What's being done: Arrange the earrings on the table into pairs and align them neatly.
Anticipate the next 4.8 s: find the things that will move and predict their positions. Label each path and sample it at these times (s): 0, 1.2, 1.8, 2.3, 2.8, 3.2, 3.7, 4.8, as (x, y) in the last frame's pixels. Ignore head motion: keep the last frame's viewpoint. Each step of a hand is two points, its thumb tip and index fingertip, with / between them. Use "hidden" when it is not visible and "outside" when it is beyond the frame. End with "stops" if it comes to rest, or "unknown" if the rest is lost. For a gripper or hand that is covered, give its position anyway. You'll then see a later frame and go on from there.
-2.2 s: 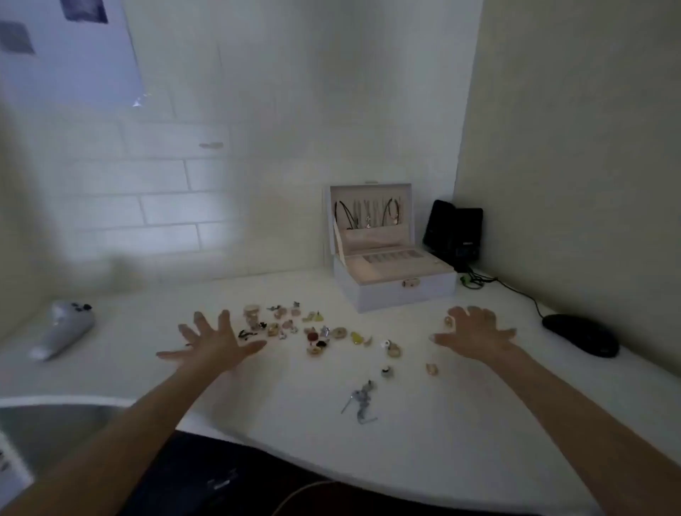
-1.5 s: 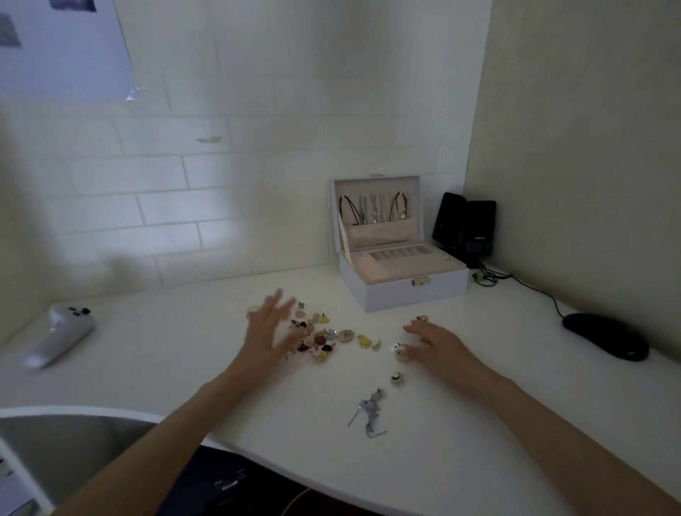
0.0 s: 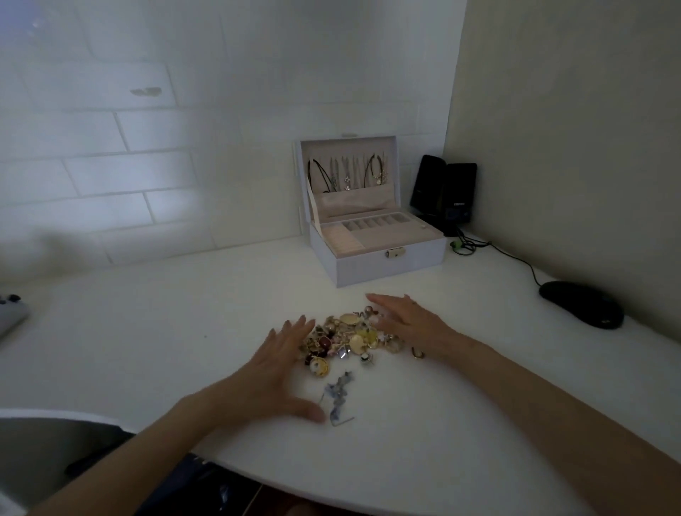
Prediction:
round gold earring: (318, 366) (347, 396) (346, 402) stops
black and white cameo earring: (366, 357) (405, 394) (405, 394) (405, 394) (405, 394) (405, 394) (422, 400) (419, 406)
blue butterfly dangle earrings: (337, 395) (337, 395) (337, 395) (337, 395) (337, 395) (390, 418) (395, 422) (394, 423)
left hand: (328, 422)/(320, 319) (384, 312)/(394, 311) (355, 406)/(359, 370) (373, 362)/(362, 358) (394, 382)/(394, 369) (397, 390)/(394, 372) (406, 398)/(403, 372) (392, 336)/(406, 325)
right hand: (367, 315)/(365, 294) (410, 359)/(406, 346) (420, 370)/(421, 363) (394, 357)/(386, 345) (396, 332)/(404, 333) (401, 323)/(410, 324) stops

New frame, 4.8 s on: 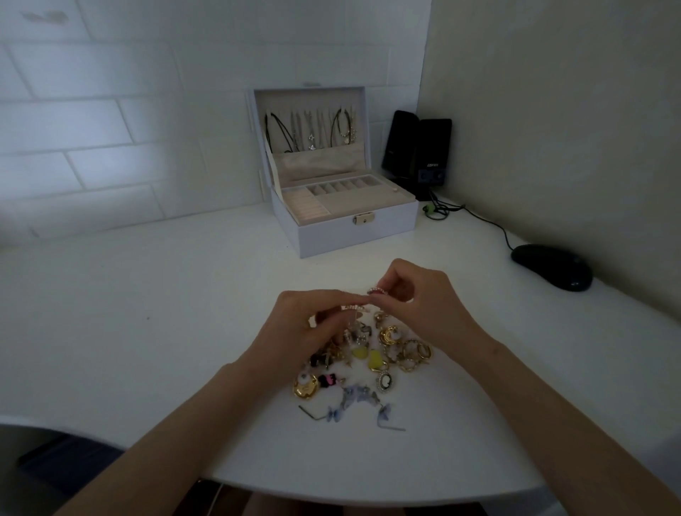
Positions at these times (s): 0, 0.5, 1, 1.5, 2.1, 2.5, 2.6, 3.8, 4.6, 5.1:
pink oval earring: hidden (353, 265) (360, 267) (366, 269) stops
pink oval earring: (377, 291) (385, 271) (385, 270) stops
left hand: (355, 309)/(371, 297) (359, 263)/(361, 256) (362, 262)/(368, 261) (371, 268)/(369, 257) (372, 270)/(371, 258) (365, 265)/(359, 253) (353, 268)/(343, 264) (384, 301)/(373, 302) (335, 329)/(322, 321) (321, 329)/(316, 322)
right hand: (367, 296)/(378, 295) (382, 271)/(384, 264) (383, 268)/(380, 262) (381, 266)/(381, 260) (382, 264)/(387, 261) (386, 262)/(390, 253) (379, 271)/(380, 266) (388, 362)/(380, 345) (389, 360)/(375, 343) (383, 346)/(378, 331)

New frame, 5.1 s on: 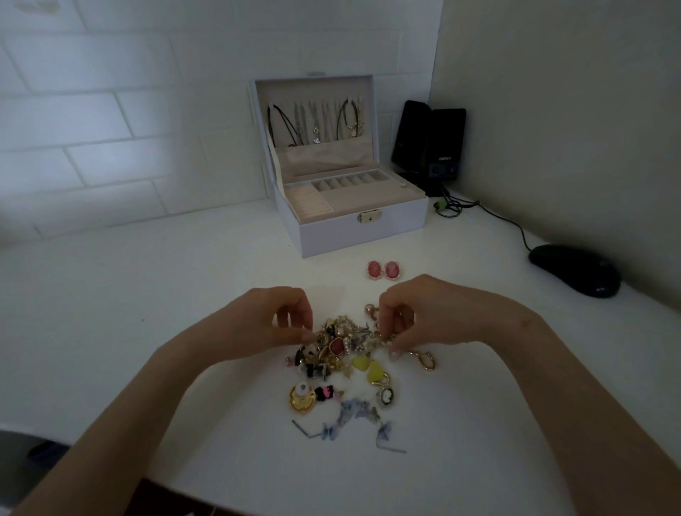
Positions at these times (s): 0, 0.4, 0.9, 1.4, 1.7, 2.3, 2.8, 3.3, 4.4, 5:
small gold hoop earring: hidden hidden (309, 351) (305, 321) (318, 306) (364, 287) (381, 299) (380, 290) stops
small gold hoop earring: (392, 347) (383, 318) (381, 298) (369, 304) (360, 290) (392, 274) (404, 288) (399, 290) stops
round gold earring: (391, 339) (391, 339) (391, 339) (391, 339) (391, 339) (391, 339) (391, 339) (391, 339) (391, 349) (385, 325)
left hand: (319, 335)/(314, 329) (319, 345)/(314, 341) (303, 355)/(314, 340) (302, 332)/(310, 315) (312, 309)/(324, 300) (359, 284)/(371, 278) (378, 290)/(388, 288) (384, 298)/(383, 281) (331, 368)/(319, 355) (318, 387)/(314, 376)
right hand: (385, 355)/(381, 339) (378, 311)/(378, 318) (380, 291)/(378, 295) (370, 301)/(367, 307) (364, 296)/(366, 295) (399, 275)/(383, 266) (405, 284)/(402, 285) (399, 301)/(394, 280) (391, 362)/(378, 344) (382, 328)/(387, 319)

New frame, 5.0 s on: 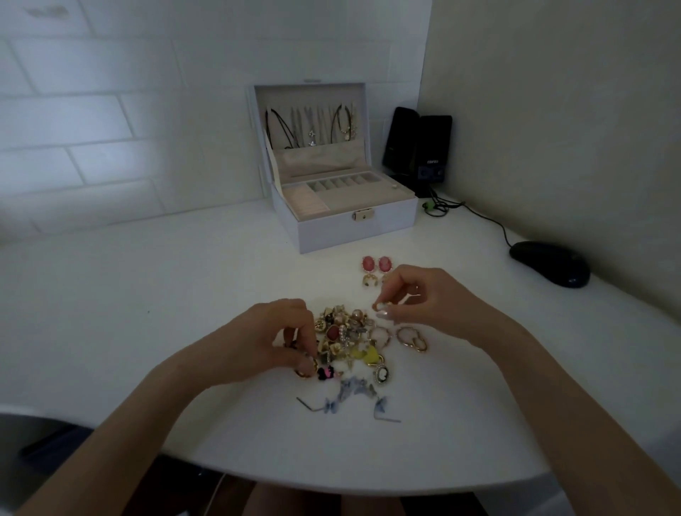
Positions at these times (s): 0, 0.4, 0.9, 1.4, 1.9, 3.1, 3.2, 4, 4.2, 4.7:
round gold earring: (304, 367) (374, 303) (401, 274) (403, 267) (403, 267) hidden hidden (411, 266) stops
round gold earring: (381, 309) (397, 293) (424, 283) (418, 264) (418, 265) (428, 264) stops
left hand: (319, 368)/(316, 357) (383, 299)/(378, 295) (406, 271)/(403, 265) (408, 259)/(404, 253) (410, 260)/(401, 253) (422, 260)/(420, 256) (426, 262)/(420, 258) (415, 256)/(413, 252) (414, 252)/(411, 250) (389, 307)/(383, 298)
right hand: (377, 314)/(382, 307) (395, 292)/(401, 295) (421, 281)/(421, 275) (417, 265)/(415, 255) (415, 267)/(414, 253) (429, 264)/(425, 253) (430, 265)/(423, 254) (427, 263)/(424, 256) (428, 263)/(424, 253) (400, 330)/(406, 315)

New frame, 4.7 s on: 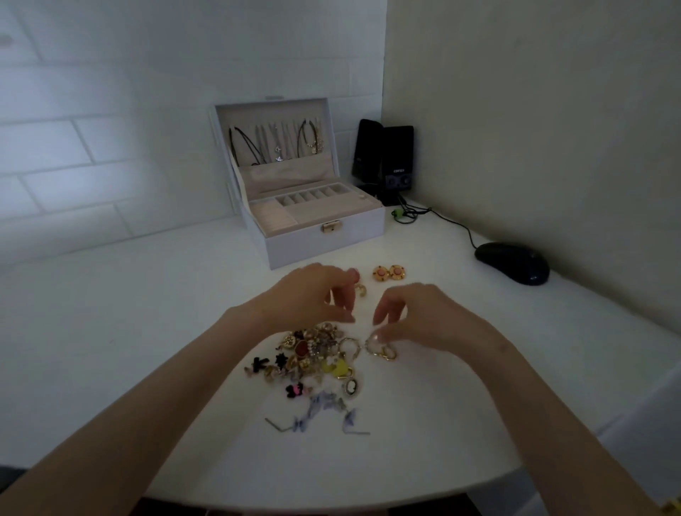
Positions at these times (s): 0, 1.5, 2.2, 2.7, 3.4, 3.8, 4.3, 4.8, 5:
large twisted hoop earring: (349, 348) (382, 293) stops
large twisted hoop earring: (377, 345) (405, 289) stops
black star earring: hidden hidden hidden (293, 339) (293, 342) (286, 345) (286, 345) (277, 325) (277, 325)
left hand: (356, 318)/(351, 310) (383, 273)/(380, 270) (322, 310)/(315, 310) (301, 367)/(305, 331) (288, 336)/(294, 323) (281, 349)/(285, 332) (272, 359)/(269, 340) (271, 316)/(280, 307) (266, 311)/(276, 308)
right hand: (368, 340)/(374, 325) (409, 282)/(407, 281) (375, 361)/(386, 345) (329, 352)/(331, 343) (324, 318)/(315, 317) (338, 322)/(312, 335) (301, 324)/(288, 324) (268, 396)/(259, 382) (269, 405)/(260, 390)

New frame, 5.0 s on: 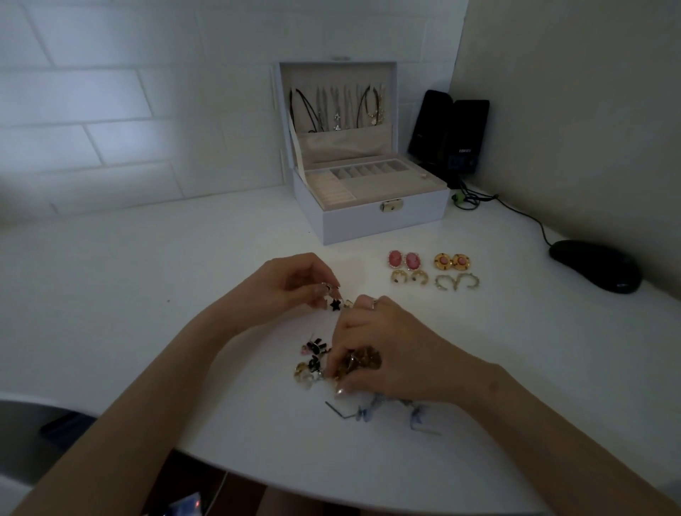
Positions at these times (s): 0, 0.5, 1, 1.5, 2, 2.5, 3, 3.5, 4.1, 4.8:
black and white cameo earring: hidden hidden hidden hidden hidden (316, 286) (313, 277) (322, 285) (318, 287) (337, 306)
dark red stone earring: (355, 342) (355, 342) (355, 342) (355, 342) (344, 340) (325, 344) stops
left hand: (325, 289)/(335, 287) (319, 280)/(322, 282) (325, 283)/(322, 280) (324, 296)/(333, 306) (352, 352)/(354, 334) (331, 292)/(346, 297) (317, 280)/(337, 277) (325, 290)/(338, 281) (326, 296)/(334, 298) (342, 371)/(359, 317)
right hand: (330, 387)/(320, 371) (356, 372)/(355, 362) (402, 318)/(391, 324) (399, 344)/(396, 338) (390, 322)/(375, 320) (386, 310)/(370, 307) (376, 305)/(347, 293) (364, 321)/(349, 315) (369, 345)/(335, 361) (365, 369)/(348, 362)

